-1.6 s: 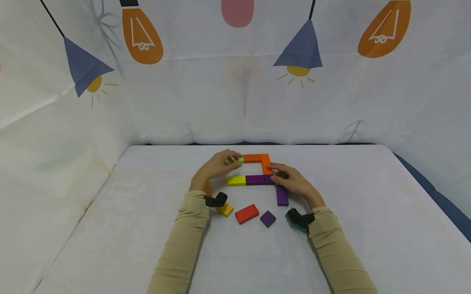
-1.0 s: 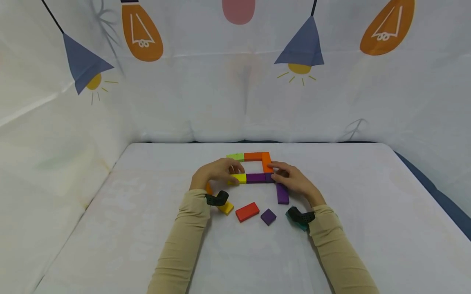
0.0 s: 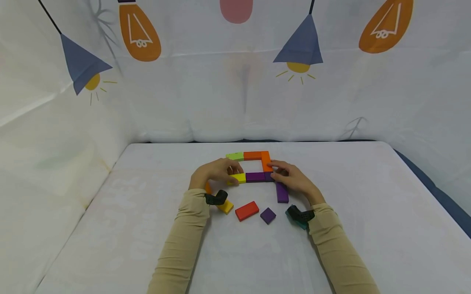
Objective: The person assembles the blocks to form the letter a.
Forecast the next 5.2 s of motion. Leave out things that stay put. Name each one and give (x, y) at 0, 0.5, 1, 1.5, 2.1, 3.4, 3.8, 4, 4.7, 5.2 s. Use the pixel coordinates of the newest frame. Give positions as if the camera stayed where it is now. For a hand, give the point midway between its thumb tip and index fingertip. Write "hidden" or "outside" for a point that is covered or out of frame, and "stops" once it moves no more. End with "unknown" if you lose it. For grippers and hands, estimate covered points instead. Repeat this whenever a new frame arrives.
left hand: (240, 180) (240, 180) (240, 180) (241, 180) (240, 180) (241, 180) (240, 180) (240, 180) (241, 178) (234, 169)

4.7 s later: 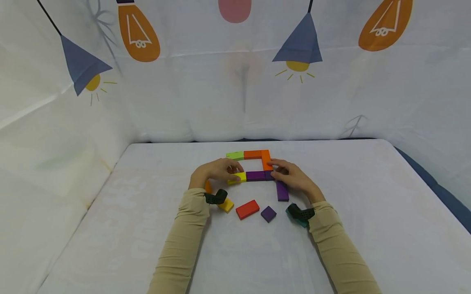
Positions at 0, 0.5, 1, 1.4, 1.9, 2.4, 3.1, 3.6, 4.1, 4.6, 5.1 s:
light orange rectangular block: (208, 187) (208, 187) (208, 187) (208, 187) (206, 184) (206, 184) (212, 182) (215, 183) (218, 186) (219, 188) (222, 190)
left hand: (242, 177) (234, 168) (214, 177) (207, 179) (205, 187) (205, 188) (212, 185) (214, 186) (217, 189) (219, 190) (222, 192)

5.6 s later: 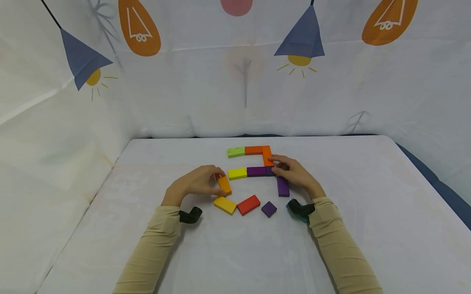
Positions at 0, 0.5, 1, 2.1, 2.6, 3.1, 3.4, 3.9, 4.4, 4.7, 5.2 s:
left hand: (225, 188) (226, 188) (226, 188) (227, 189) (227, 188) (226, 188) (225, 188) (225, 188) (223, 186) (221, 193) (223, 205)

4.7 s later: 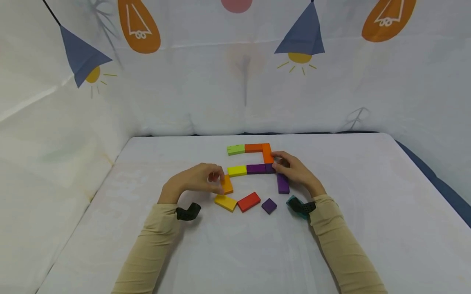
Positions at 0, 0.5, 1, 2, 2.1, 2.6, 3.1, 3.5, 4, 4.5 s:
golden yellow rectangular block: (225, 203) (225, 203) (225, 203) (227, 202) (228, 202) (228, 203) (228, 203) (233, 196) (239, 196) (242, 196)
red rectangular block: (249, 202) (249, 202) (249, 202) (249, 202) (249, 202) (253, 205) (254, 204) (256, 204) (257, 204) (262, 204)
small dark purple square block: (269, 206) (269, 206) (269, 206) hidden hidden hidden hidden hidden hidden (280, 214)
left hand: (223, 190) (225, 202) (229, 204) (230, 205) (230, 205) (231, 209) (230, 209) (235, 201) (243, 200) (247, 202)
right hand: (274, 160) (276, 163) (268, 178) (248, 207) (248, 208) (252, 209) (255, 208) (255, 208) (257, 208) (262, 207)

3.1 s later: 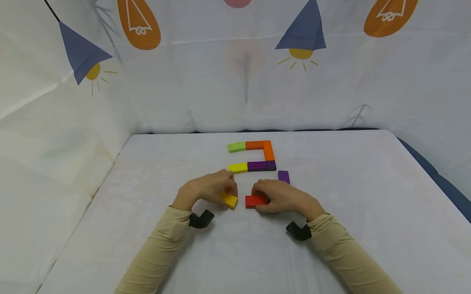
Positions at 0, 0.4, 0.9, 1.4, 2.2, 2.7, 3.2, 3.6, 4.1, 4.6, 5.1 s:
golden yellow rectangular block: (230, 199) (234, 193) (241, 192) (244, 193) (241, 197) stops
left hand: (231, 205) (236, 198) (244, 197) (248, 199) (245, 202) (243, 203) (244, 203) (244, 203) (240, 193) (227, 177) (226, 180)
right hand: (256, 205) (256, 204) (259, 204) (263, 204) (264, 199) (263, 199) (263, 198) (263, 200) (261, 201) (261, 201) (249, 204)

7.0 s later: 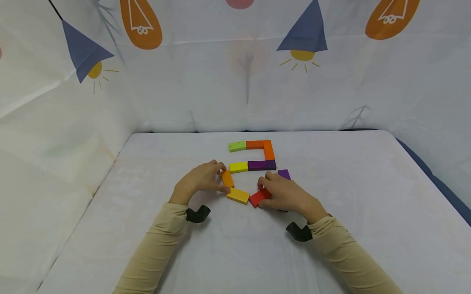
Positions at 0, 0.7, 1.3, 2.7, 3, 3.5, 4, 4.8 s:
purple rectangular block: (284, 175) (284, 175) (285, 181) (275, 183) (274, 182) stops
left hand: (228, 182) (247, 180) (262, 199) (260, 206) stops
right hand: (260, 201) (277, 180) (285, 182) (276, 185) (275, 184) (275, 183) stops

